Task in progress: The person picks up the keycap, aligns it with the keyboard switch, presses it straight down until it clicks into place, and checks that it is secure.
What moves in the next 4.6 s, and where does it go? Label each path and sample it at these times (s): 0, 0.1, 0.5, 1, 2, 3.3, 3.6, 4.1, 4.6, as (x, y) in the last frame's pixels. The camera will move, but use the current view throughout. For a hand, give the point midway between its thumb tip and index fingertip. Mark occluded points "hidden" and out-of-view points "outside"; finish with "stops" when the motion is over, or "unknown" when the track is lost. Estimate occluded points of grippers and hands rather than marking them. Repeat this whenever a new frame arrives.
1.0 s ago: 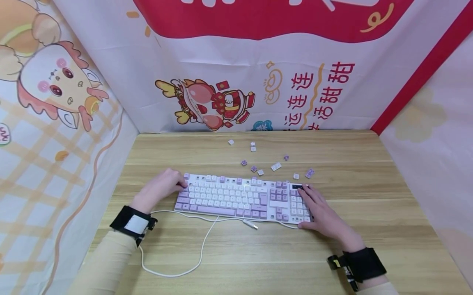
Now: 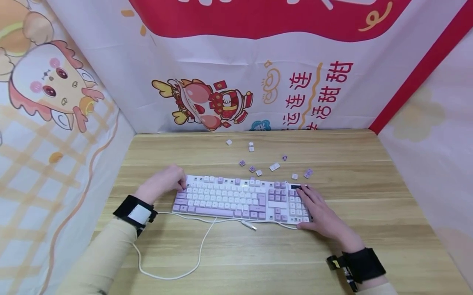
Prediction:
left hand: (182, 189) (181, 190) (181, 189) (186, 186) (230, 169) (241, 165) stops

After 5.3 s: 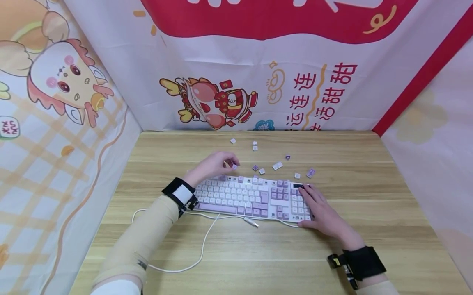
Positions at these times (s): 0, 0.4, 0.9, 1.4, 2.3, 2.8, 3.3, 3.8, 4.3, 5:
small purple keycap: (234, 167) (230, 170) (227, 166) (229, 174) stops
left hand: (234, 167) (229, 170) (226, 166) (228, 173) (228, 177) (229, 177) (229, 179) (228, 180) (229, 178) (223, 174)

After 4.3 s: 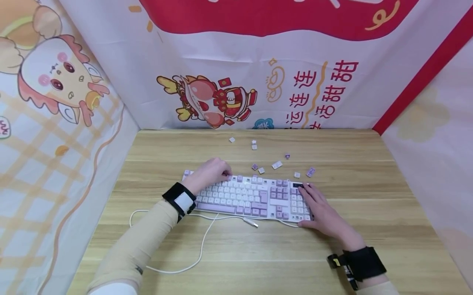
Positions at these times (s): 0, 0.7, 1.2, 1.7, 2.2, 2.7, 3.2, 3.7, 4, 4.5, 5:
small white keycap: (232, 139) (232, 139) (232, 139) (232, 139) hidden hidden hidden (234, 148) stops
left hand: (228, 178) (222, 173) (221, 162) (228, 147) (230, 140) (232, 141) (230, 146) (232, 149) (234, 149) (232, 150) (234, 153)

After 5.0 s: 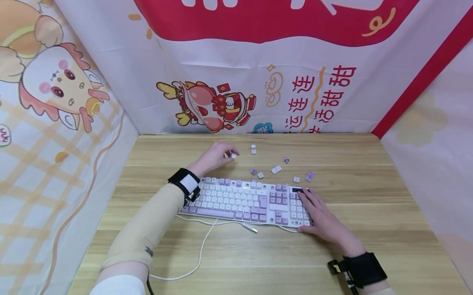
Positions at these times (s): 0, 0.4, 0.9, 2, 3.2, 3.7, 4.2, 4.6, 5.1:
small white keycap: (234, 156) (229, 159) (217, 166) (199, 172) (198, 178) stops
left hand: (233, 157) (227, 161) (217, 167) (198, 173) (196, 177) (196, 179) stops

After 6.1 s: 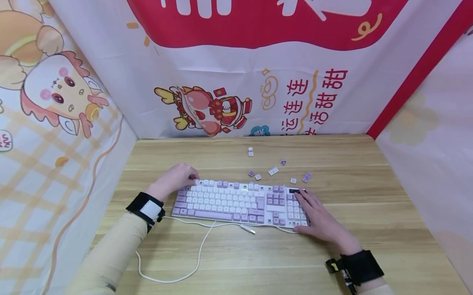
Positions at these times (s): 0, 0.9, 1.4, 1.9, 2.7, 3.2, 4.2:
left hand: (195, 182) (219, 179) (248, 173) (252, 171) (253, 176) (249, 174) (245, 174)

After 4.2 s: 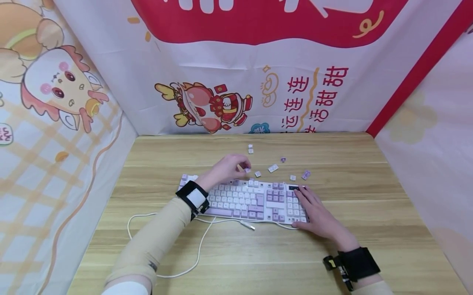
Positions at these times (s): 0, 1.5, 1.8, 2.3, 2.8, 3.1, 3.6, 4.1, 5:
small purple keycap: (248, 170) (271, 182) stops
left hand: (245, 171) (269, 182) (269, 183) (268, 185) (268, 186) (268, 185) (267, 185) (273, 181) (275, 166)

